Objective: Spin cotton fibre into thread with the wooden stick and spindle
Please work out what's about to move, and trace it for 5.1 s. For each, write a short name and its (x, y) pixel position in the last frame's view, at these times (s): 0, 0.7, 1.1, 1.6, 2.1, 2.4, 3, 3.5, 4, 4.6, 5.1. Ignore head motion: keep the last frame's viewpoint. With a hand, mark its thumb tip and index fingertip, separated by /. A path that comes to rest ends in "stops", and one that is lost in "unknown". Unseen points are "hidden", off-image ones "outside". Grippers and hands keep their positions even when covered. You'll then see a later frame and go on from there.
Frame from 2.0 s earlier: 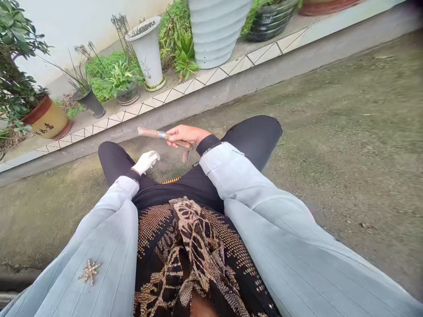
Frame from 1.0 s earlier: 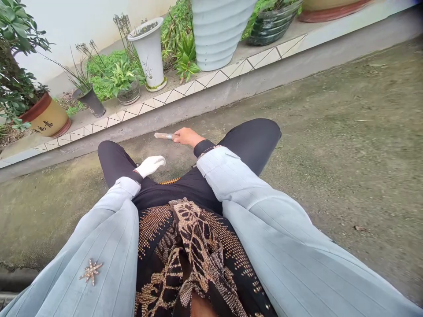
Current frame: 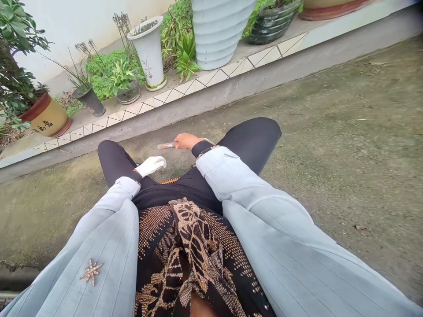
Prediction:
wooden stick wound with thread: (176, 144) (174, 132) (177, 160) (176, 137) (166, 146) (173, 137) (169, 128) (177, 159) (166, 137) (166, 158) (175, 159)
left hand: (166, 163)/(164, 168) (166, 159)/(163, 164) (158, 157)/(158, 161) (163, 159)/(162, 164) (157, 153)/(157, 158) (164, 159)/(162, 165) (159, 155)/(159, 160) (156, 153)/(156, 157) (162, 156)/(160, 162) (164, 157)/(159, 162) (163, 161)/(161, 165)
right hand: (176, 149)/(175, 147) (174, 136)/(171, 135) (181, 164)/(180, 162) (176, 141)/(174, 140) (169, 153)/(162, 149) (173, 141)/(171, 141) (168, 137)/(166, 136) (181, 161)/(178, 160) (166, 144)/(162, 142) (171, 163)/(167, 162) (178, 162)/(177, 160)

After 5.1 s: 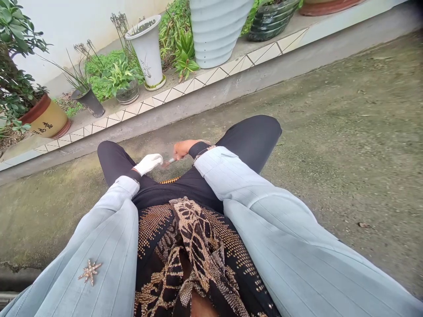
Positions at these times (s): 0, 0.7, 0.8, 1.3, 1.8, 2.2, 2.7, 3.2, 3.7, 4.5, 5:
wooden stick wound with thread: (175, 158) (172, 139) (174, 149) (169, 131) (178, 159) (165, 154) (176, 146) (165, 136) (173, 158) (175, 141) (164, 141)
left hand: (163, 160)/(161, 165) (165, 161)/(163, 167) (162, 161)/(161, 165) (166, 158)/(163, 165) (165, 160)/(162, 165) (159, 153)/(158, 159) (162, 156)/(161, 162) (162, 153)/(161, 161) (159, 153)/(159, 160) (162, 158)/(161, 164) (157, 149)/(157, 157)
right hand: (178, 161)/(177, 160) (173, 145)/(173, 142) (178, 155)/(176, 152) (169, 138)/(167, 137) (181, 160)/(180, 159) (171, 161)/(165, 158) (178, 152)/(176, 150) (167, 144)/(164, 143) (179, 159)/(176, 158) (175, 148)/(174, 145) (168, 152)/(164, 148)

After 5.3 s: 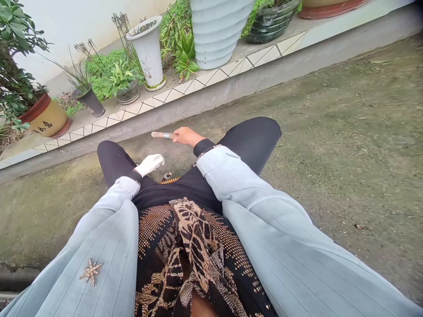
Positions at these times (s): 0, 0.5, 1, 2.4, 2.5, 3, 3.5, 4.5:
wooden stick wound with thread: (172, 136) (168, 157) (175, 134) (161, 141) (160, 141) (162, 148) (174, 144) (176, 156)
small brown spindle: (167, 176) (155, 177) (161, 174) (151, 168) (157, 161) (168, 172) hidden hidden
left hand: (166, 157)/(162, 165) (162, 153)/(158, 160) (166, 159)/(163, 166) (151, 151)/(152, 147) (155, 156)/(153, 147) (164, 154)/(164, 157) (163, 153)/(161, 160) (157, 147)/(156, 157)
right hand: (173, 141)/(172, 140) (175, 163)/(168, 161) (176, 140)/(175, 138) (166, 149)/(155, 142) (165, 148)/(154, 140) (166, 154)/(156, 151) (177, 148)/(175, 146) (180, 157)/(177, 156)

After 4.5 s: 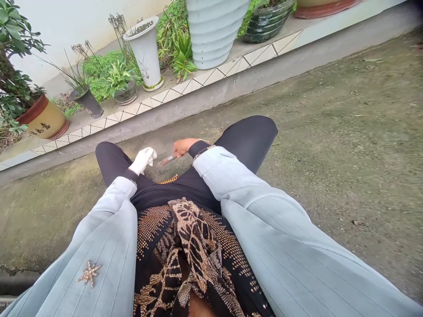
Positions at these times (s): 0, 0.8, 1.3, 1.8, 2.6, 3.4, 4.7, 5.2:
wooden stick wound with thread: (174, 156) (173, 150) (163, 138) (172, 154) (174, 146) (163, 142) (170, 166) (168, 137)
small brown spindle: hidden hidden hidden (168, 176) (160, 179) (160, 179) hidden hidden
left hand: (155, 147)/(155, 158) (160, 156)/(158, 163) (158, 148)/(156, 159) (159, 156)/(158, 163) (160, 157)/(159, 163) (162, 159)/(159, 165) (155, 147)/(155, 159) (167, 159)/(162, 168)
right hand: (179, 157)/(176, 156) (177, 154)/(174, 152) (166, 146)/(162, 145) (175, 158)/(173, 156) (177, 150)/(176, 149) (165, 148)/(161, 147) (178, 169)/(173, 169) (169, 143)/(168, 143)

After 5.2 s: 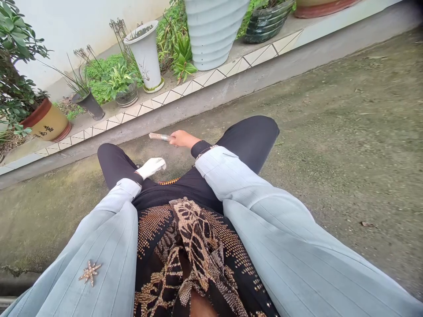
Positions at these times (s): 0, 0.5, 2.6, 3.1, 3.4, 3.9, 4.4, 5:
wooden stick wound with thread: (169, 138) (163, 153) (177, 146) (166, 148) (175, 141) (170, 129) (173, 161) (176, 143)
left hand: (168, 160)/(164, 169) (159, 150)/(158, 161) (164, 156)/(160, 163) (164, 150)/(158, 159) (168, 157)/(163, 163) (168, 156)/(163, 164) (157, 148)/(155, 156) (165, 162)/(164, 167)
right hand: (170, 144)/(169, 144) (168, 160)/(163, 158) (178, 150)/(176, 148) (171, 154)/(164, 152) (175, 146)/(175, 144) (170, 135)/(167, 135) (179, 164)/(175, 163) (178, 149)/(178, 147)

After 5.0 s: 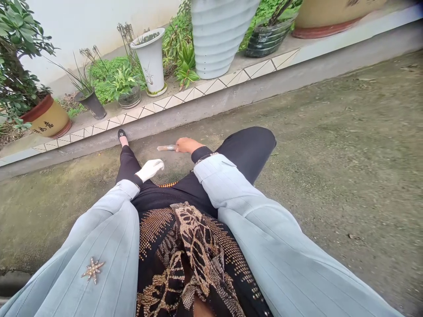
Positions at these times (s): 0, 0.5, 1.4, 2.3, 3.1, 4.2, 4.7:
wooden stick wound with thread: (176, 147) (165, 149) (173, 165) (179, 165) (178, 151) (178, 167) (177, 132)
right hand: (177, 153)/(177, 151) (169, 157)/(165, 155) (179, 171)/(174, 169) (183, 168)/(180, 166) (179, 159)/(179, 156) (182, 174)/(181, 169) (176, 139)/(175, 139)

